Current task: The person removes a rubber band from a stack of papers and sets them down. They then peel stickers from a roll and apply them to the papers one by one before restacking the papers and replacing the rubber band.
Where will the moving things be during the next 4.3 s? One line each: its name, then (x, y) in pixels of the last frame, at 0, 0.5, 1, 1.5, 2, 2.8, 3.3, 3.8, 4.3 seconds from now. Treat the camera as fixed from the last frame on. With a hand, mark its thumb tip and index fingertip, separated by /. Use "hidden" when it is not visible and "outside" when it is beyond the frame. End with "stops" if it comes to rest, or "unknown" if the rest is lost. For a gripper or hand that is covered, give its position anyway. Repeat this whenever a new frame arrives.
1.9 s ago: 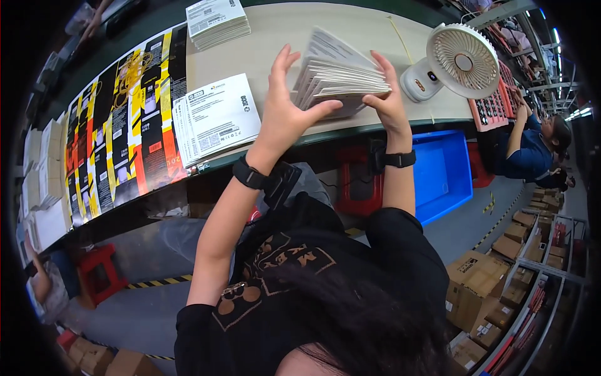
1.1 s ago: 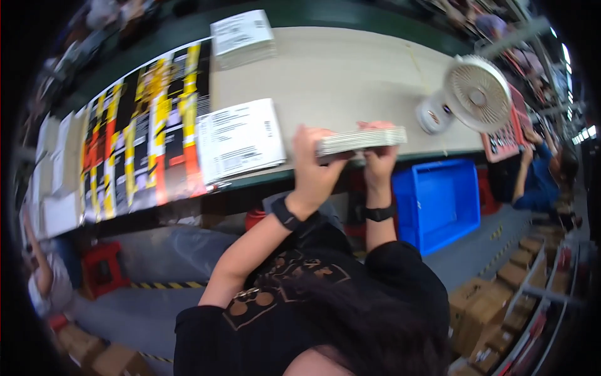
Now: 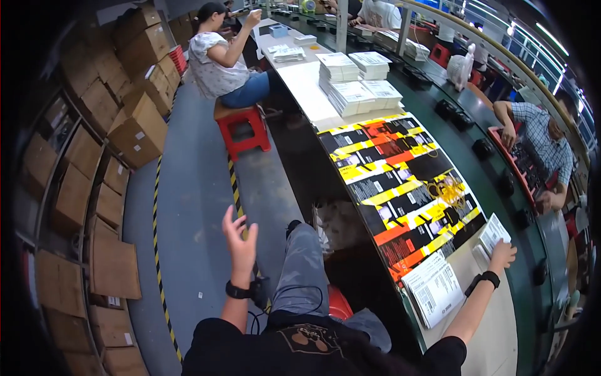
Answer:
left hand: (252, 226)/(232, 208) (237, 240)/(230, 229) (256, 253)/(247, 244) (262, 254)/(253, 247) (260, 248)/(252, 241) (262, 252)/(253, 245) (261, 252)/(253, 245) (263, 249)/(255, 242) (270, 236)/(263, 229)
right hand: (502, 240)/(510, 245) (511, 238)/(518, 242) (516, 273)/(527, 270) (489, 334)/(499, 327) (495, 313)/(503, 308) (475, 331)/(477, 311) (465, 322)/(465, 301) (457, 314)/(457, 296) (450, 310)/(450, 292)

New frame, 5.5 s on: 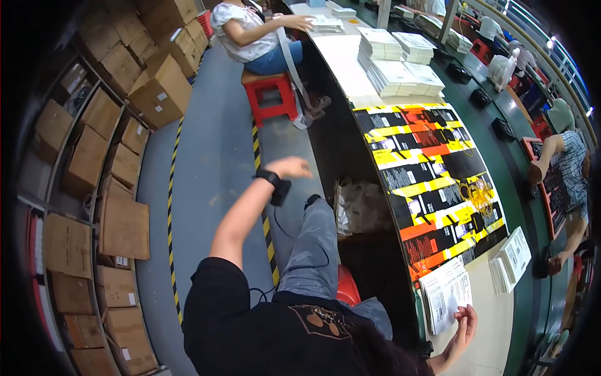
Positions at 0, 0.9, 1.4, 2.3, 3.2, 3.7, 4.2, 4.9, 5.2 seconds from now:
left hand: (310, 178)/(307, 168) (327, 253)/(333, 227) unknown

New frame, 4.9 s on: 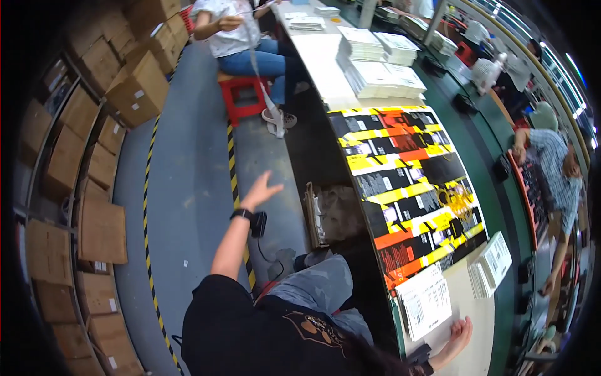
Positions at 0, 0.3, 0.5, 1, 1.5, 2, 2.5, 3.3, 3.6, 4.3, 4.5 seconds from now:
long white strip of QR stickers: (257, 70) (257, 70) (257, 70) (280, 79) (333, 164) (373, 307) (361, 272) (322, 235) (316, 233) (308, 240) (292, 245)
left hand: (281, 187)/(270, 172) (260, 116)/(252, 116) (262, 95)/(251, 90) (296, 95)/(302, 98) (352, 194)/(366, 192) (393, 323)/(419, 314) (332, 305)/(359, 266) (288, 213)/(291, 212) (286, 217)/(290, 214) (309, 232)/(308, 233) (325, 202)/(337, 204)
right hand: (469, 322)/(466, 317) (467, 336)/(469, 329) (466, 341)/(469, 334) (468, 358)/(473, 347) (394, 309)/(412, 279) (348, 314)/(366, 292) (349, 281)/(354, 271) (398, 243)/(394, 241) (403, 245)/(399, 242) (438, 243)/(421, 215) (402, 230)/(363, 210)

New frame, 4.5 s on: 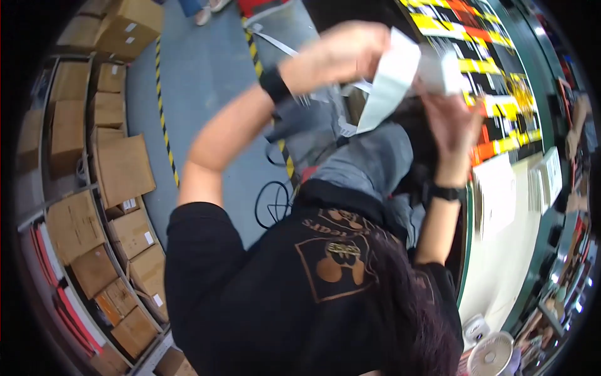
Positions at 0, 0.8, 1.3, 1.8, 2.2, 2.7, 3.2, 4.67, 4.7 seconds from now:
long white strip of QR stickers: (394, 75) (452, 116) (454, 182) (492, 248) (506, 248) (425, 144) (458, 151) (467, 221) (463, 222)
left hand: (397, 49)/(408, 56) outside (410, 134)/(435, 99) (468, 189)/(480, 199) (443, 209)/(440, 215) (456, 156)/(454, 179) (465, 152)/(462, 156) (468, 214)/(472, 213) (463, 215)/(468, 216)
right hand: (487, 98)/(442, 66) (478, 232)/(479, 210) (477, 226)/(482, 199) (492, 310)/(508, 275) (525, 328)/(545, 291) (417, 180)/(417, 165) (449, 169)/(453, 166) (507, 220)/(506, 219) (503, 217)/(502, 216)

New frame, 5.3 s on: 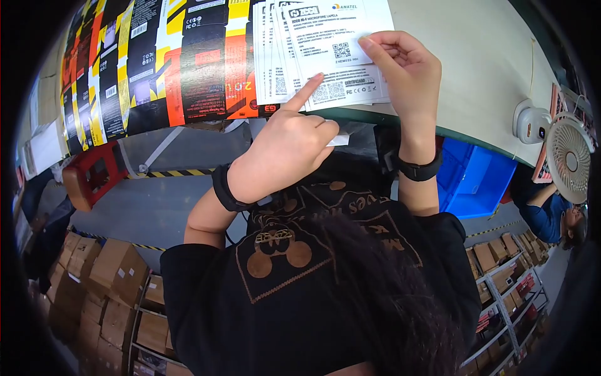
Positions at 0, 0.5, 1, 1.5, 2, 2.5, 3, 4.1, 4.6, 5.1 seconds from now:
long white strip of QR stickers: (339, 140) (328, 141) (324, 141) (348, 134) (344, 118) (349, 133) (349, 135) (308, 116) (322, 111) (322, 116)
white printed leaflet: (340, 52) (345, 52) (402, 64) (437, 74) (469, 89) stops
white printed leaflet: hidden hidden (320, 52) (378, 53) (431, 70) stops
small QR code sticker: (344, 51) (348, 48) (400, 64) (437, 75) (470, 92) stops
small QR code sticker: hidden hidden hidden hidden (357, 118) (374, 50) (372, 49) (420, 66) stops
small QR code sticker: hidden hidden hidden hidden hidden hidden hidden (349, 115) (389, 98) (381, 24)
left hand: (319, 144)/(326, 136) (322, 147)/(318, 144) (316, 143)/(315, 136) (343, 141)/(340, 134) (368, 115)/(359, 101) (357, 134)/(348, 129) (350, 135)/(342, 133) (328, 120)/(324, 106) (349, 125)/(338, 106) (337, 104)/(322, 91)
right hand: (362, 43)/(366, 39) (379, 31)/(410, 14) (435, 66)/(438, 57) (467, 86)/(479, 81) (383, 109)/(383, 96) (389, 46)/(387, 43) (385, 46)/(386, 45) (364, 118)/(361, 97) (397, 92)/(416, 74) (352, 103)/(392, 43)

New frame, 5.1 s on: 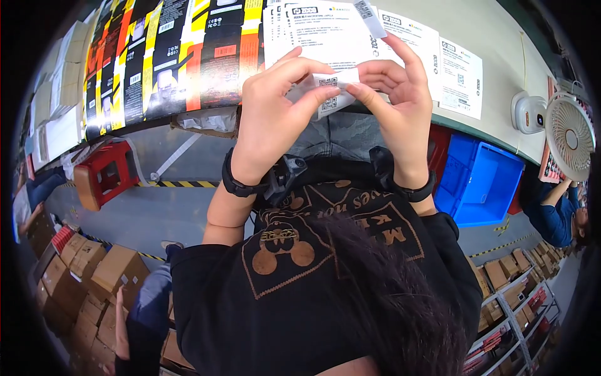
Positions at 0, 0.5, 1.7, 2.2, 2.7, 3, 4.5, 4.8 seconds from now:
long white strip of QR stickers: (324, 97) (332, 107) (330, 115) (334, 119) (325, 123) stops
white printed leaflet: (331, 39) (331, 39) (331, 39) (334, 49) (372, 50) (391, 34) stops
small QR code sticker: (369, 17) (378, 4) hidden hidden (364, 5) (336, 39) (329, 50) (331, 48)
small QR code sticker: (334, 81) (343, 43) (335, 50) (338, 49) (376, 49) hidden hidden hidden
left hand: (337, 85)/(324, 75) (337, 102)/(324, 100) (336, 113)/(326, 111) (335, 118)/(321, 120) (326, 120)/(315, 121) (327, 121)/(317, 122) (326, 122)/(313, 128) (328, 122)/(314, 128)
right hand: (350, 85)/(380, 32) (362, 47)/(389, 16) (337, 53)/(362, 19) (353, 44)/(375, 13) (362, 61)/(368, 25) (351, 47)/(359, 24) (333, 47)/(352, 42) (335, 42)/(369, 35)

